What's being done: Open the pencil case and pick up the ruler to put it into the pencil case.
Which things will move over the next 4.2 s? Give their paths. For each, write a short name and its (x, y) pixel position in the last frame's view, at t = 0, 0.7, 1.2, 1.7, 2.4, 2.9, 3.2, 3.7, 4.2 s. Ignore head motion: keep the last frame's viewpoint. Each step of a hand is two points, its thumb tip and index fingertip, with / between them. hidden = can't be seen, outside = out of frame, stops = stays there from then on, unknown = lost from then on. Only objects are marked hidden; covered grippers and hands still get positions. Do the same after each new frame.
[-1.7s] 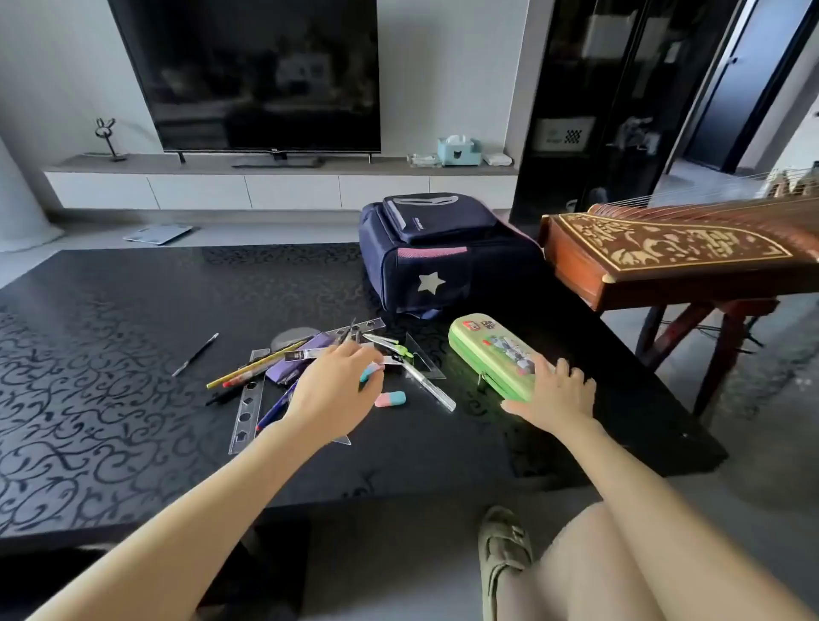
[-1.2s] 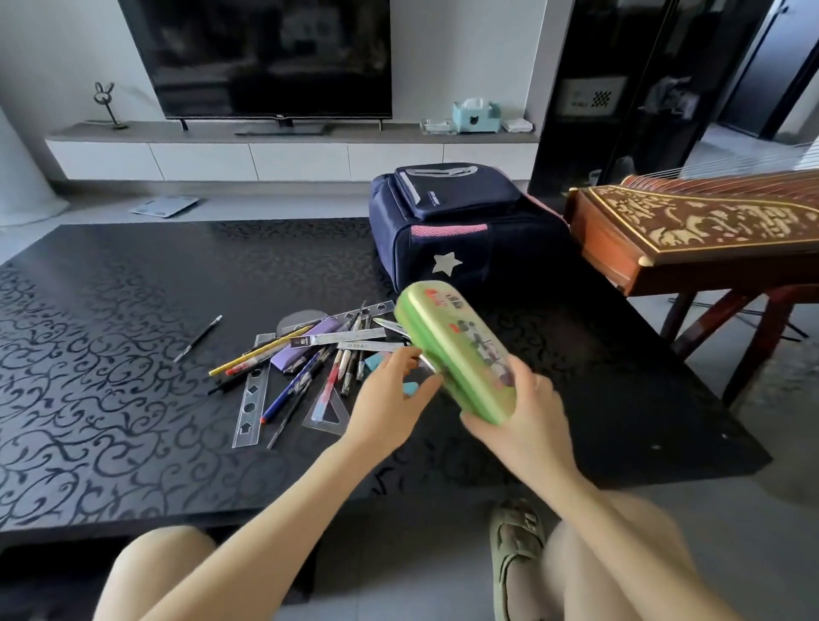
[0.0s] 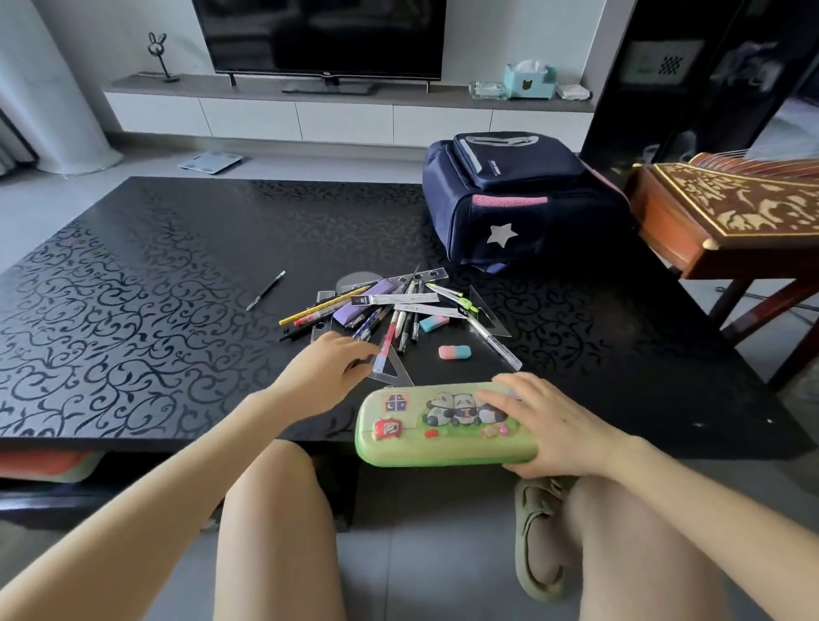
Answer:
green pencil case: (445, 425) (467, 400) (510, 399) (496, 397) (460, 375) (459, 375) (458, 374) (450, 373) (451, 373)
clear triangle ruler: (393, 369) (393, 369) (362, 403) (351, 368) (335, 335) (475, 386) (481, 414) (447, 391) (444, 415)
left hand: (367, 360)/(378, 346) (363, 387)/(377, 375) (365, 417)/(357, 412) (391, 436)/(378, 377) (334, 341)/(344, 333) (430, 427)/(448, 390) (419, 424)/(429, 402) (415, 342)/(422, 340) (347, 361)/(343, 348)
right hand: (503, 467)/(476, 391) (503, 332)/(505, 332) (548, 340)/(545, 336) (529, 334)/(529, 335) (483, 316)/(490, 291) (518, 388)/(512, 389) (508, 418)/(499, 412) (488, 394)/(467, 390) (491, 403)/(483, 407)

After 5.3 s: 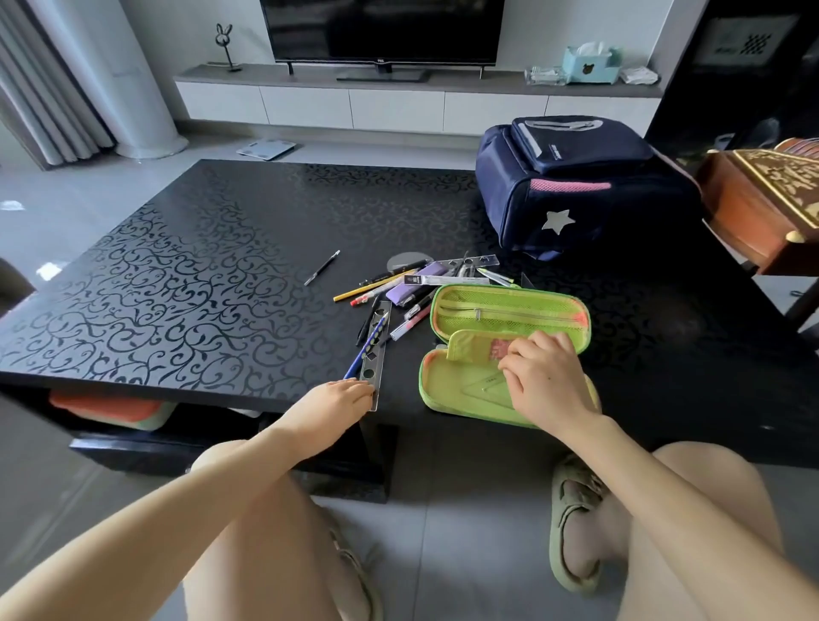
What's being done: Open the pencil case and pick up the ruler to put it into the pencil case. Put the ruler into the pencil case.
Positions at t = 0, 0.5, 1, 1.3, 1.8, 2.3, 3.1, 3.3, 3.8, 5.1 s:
clear stencil ruler: (375, 355) (375, 350) (376, 298) (414, 309) (524, 325) (526, 385) hidden hidden hidden (497, 380)
clear stencil ruler: (463, 264) (463, 264) (463, 264) (463, 264) (463, 264) (463, 264) (463, 264) (470, 259) (580, 285) (558, 393)
blue dotted pencil: (366, 347) (370, 341) (364, 286) (363, 282) stops
black gel pen: hidden hidden hidden hidden (389, 265) (389, 265) (389, 265) (389, 265) (512, 252) (543, 283)
left hand: (343, 430)/(361, 416) (363, 423)/(382, 388) (379, 320)/(385, 305) (396, 261)/(404, 268) (460, 372)/(460, 350) (454, 363)/(456, 371) (465, 277)/(463, 282) (487, 264)/(480, 265) (498, 275)/(485, 287) (479, 350)/(464, 357)
right hand: (513, 370)/(506, 374) (519, 370)/(513, 373) (518, 364)/(512, 369) (501, 327)/(496, 310) (571, 351)/(565, 353) (584, 380)/(585, 389) (528, 257)/(510, 250) (512, 257)/(485, 250) (635, 313)/(624, 308) (634, 389)/(634, 394)

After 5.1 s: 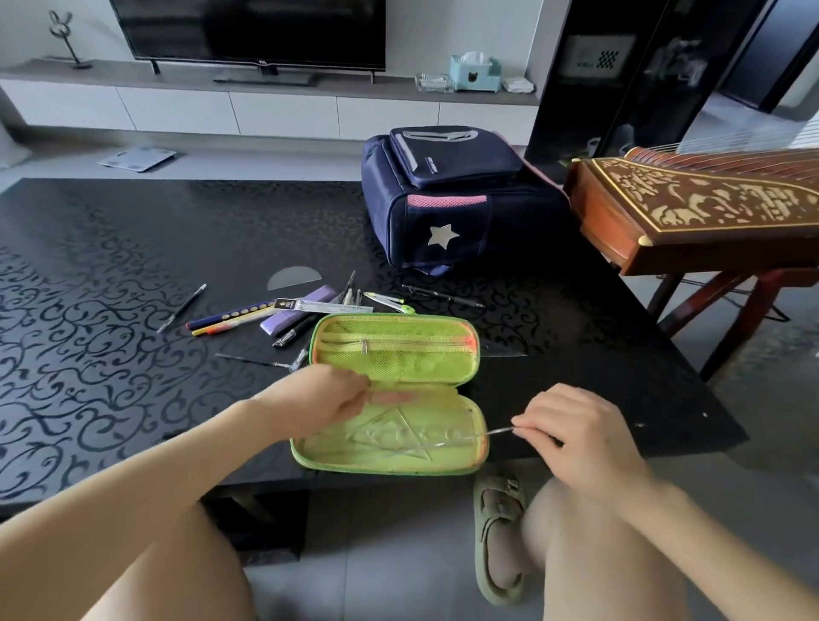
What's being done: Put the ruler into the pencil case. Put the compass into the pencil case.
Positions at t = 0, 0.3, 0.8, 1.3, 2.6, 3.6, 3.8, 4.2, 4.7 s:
clear stencil ruler: (442, 438) (391, 434) (402, 434) (382, 432) (366, 440) hidden hidden hidden hidden
white pen refill packets: (326, 306) (326, 306) (326, 306) (326, 306) (326, 306) (326, 306) (326, 306) (335, 308) (343, 303)
left hand: (362, 393)/(346, 402) (366, 369)/(347, 381) (363, 368)/(339, 385) (365, 381)/(335, 395) (360, 378)/(342, 399) (322, 350)/(323, 348) (330, 331)/(319, 309) (314, 376)/(329, 345) (310, 382)/(322, 350)
right hand: (516, 420)/(518, 424) (494, 441)/(486, 454) (499, 419)/(487, 430) (441, 417)/(445, 423) (408, 451)/(396, 448) (428, 329)/(431, 299) (401, 307)/(414, 321) (352, 317)/(358, 307) (370, 324)/(385, 319)

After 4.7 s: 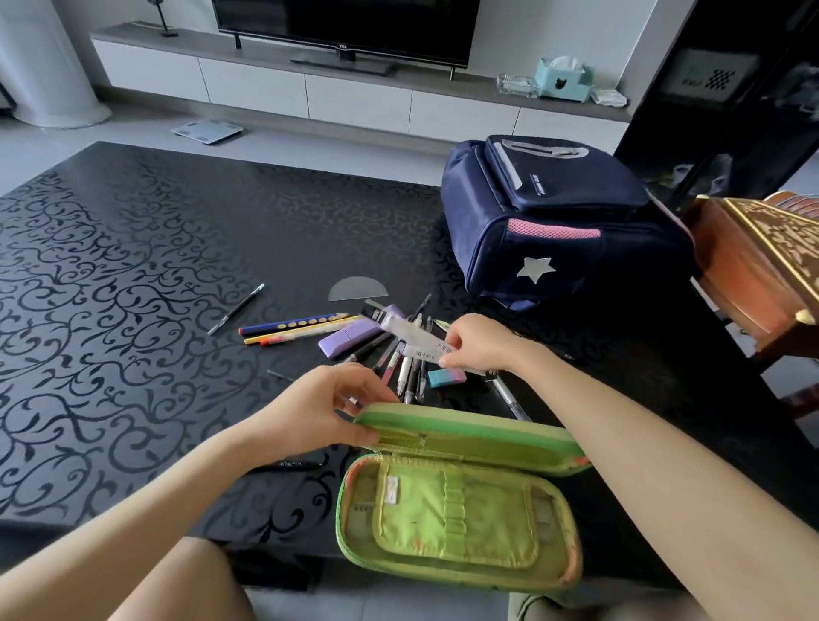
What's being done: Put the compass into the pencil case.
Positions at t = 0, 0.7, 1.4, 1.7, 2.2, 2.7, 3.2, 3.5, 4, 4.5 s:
green pencil case: (461, 484) (453, 466) (456, 461) (457, 462) (460, 464) (458, 465) (458, 465) (457, 468) (457, 480) (456, 484)
white pen refill packets: (422, 341) (479, 366) (401, 369) (523, 371) (473, 388) (441, 421) (456, 419) (463, 421) (462, 447) (462, 447)
green and silver compass: (443, 325) (443, 325) (443, 325) (443, 325) (443, 325) (443, 325) (443, 325) (443, 325) (470, 341) (480, 319)
left hand: (377, 439)/(399, 405) (380, 408)/(390, 374) (388, 410)/(379, 409) (385, 412)/(373, 408) (383, 394)/(393, 394) (376, 401)/(391, 400) (419, 411)/(408, 400) (452, 421)/(433, 409) (447, 415)/(435, 413) (467, 412)/(452, 407)
right hand: (441, 361)/(463, 362) (461, 392)/(464, 403) (423, 392)/(431, 379) (529, 386)/(541, 383) (499, 394)/(498, 380) (478, 404)/(443, 401) (521, 392)/(510, 373) (482, 409)/(471, 402) (499, 335)/(498, 341) (497, 334)/(502, 349)

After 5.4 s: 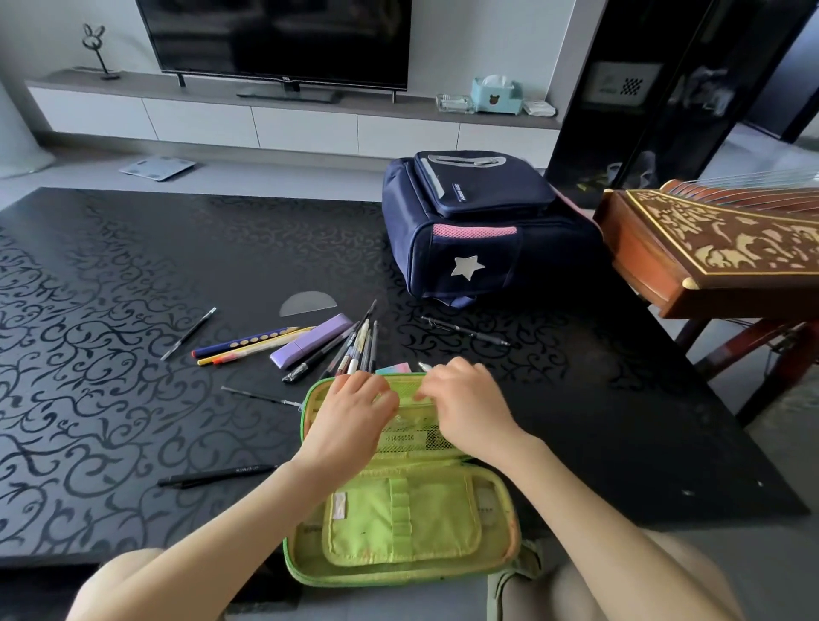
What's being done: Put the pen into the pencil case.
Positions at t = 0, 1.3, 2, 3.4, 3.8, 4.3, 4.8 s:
green pencil case: (402, 474) (405, 491) (401, 476) (403, 471) (403, 472) (403, 470) (412, 476)
white and clear pen: hidden (378, 460) (376, 495) (384, 493) stops
black pen: (216, 476) (216, 476) (216, 476) (237, 472) (348, 509) (405, 510) (393, 507)
left hand: (386, 420)/(389, 415) (379, 466)/(392, 469) (339, 535)/(346, 534) (217, 483)/(212, 479) (317, 531)/(312, 528) (383, 487)/(379, 462) (253, 404)/(259, 398)
right hand: (437, 391)/(410, 388) (396, 498)/(395, 504) (452, 500)/(460, 488) (455, 499)/(456, 485) (455, 500)/(454, 486) (456, 504)/(455, 489) (384, 339)/(384, 346)

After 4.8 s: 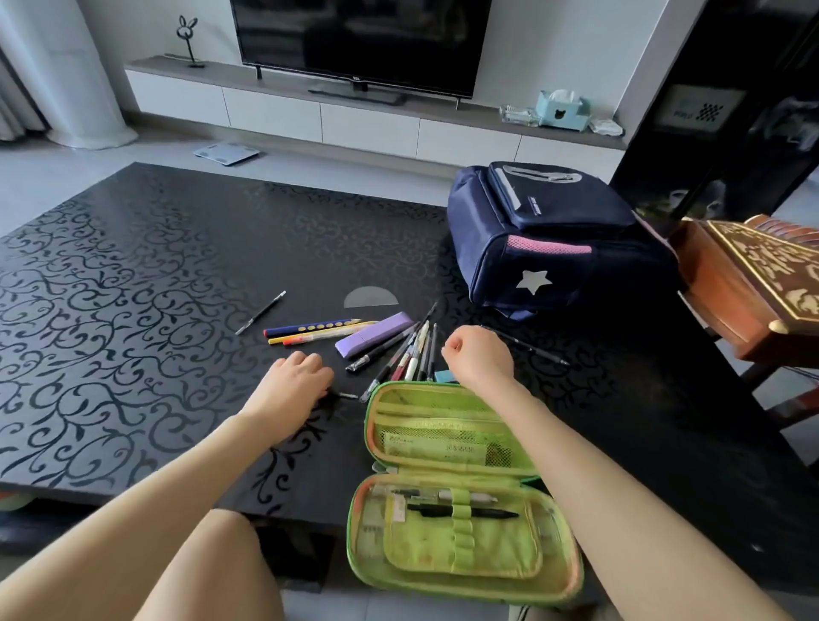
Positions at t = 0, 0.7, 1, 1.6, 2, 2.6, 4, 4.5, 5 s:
thin black pen refill: (333, 392) (319, 324) (299, 324) (415, 388) (448, 408) (448, 400) hidden hidden hidden
thin black pen refill: (426, 316) (434, 318) (457, 321) (432, 382) (458, 400) (453, 402) hidden hidden hidden
thin black pen refill: (261, 312) (261, 312) (261, 312) (261, 312) (261, 312) (261, 312) (293, 301) (468, 422) hidden
left hand: (317, 388)/(322, 383) (312, 328)/(316, 331) (292, 331)/(289, 336) (419, 402)/(438, 417) (472, 425)/(480, 433) (443, 420)/(432, 425) (259, 332)/(267, 329) (436, 412)/(448, 418) (454, 419)/(456, 429)
right hand: (449, 343)/(447, 350) (454, 325)/(455, 323) (468, 348)/(467, 345) (401, 422)/(401, 450) (457, 437)/(455, 450) (465, 400)/(474, 413) (445, 381)/(434, 381) (481, 455)/(484, 448) (483, 427)/(488, 438)

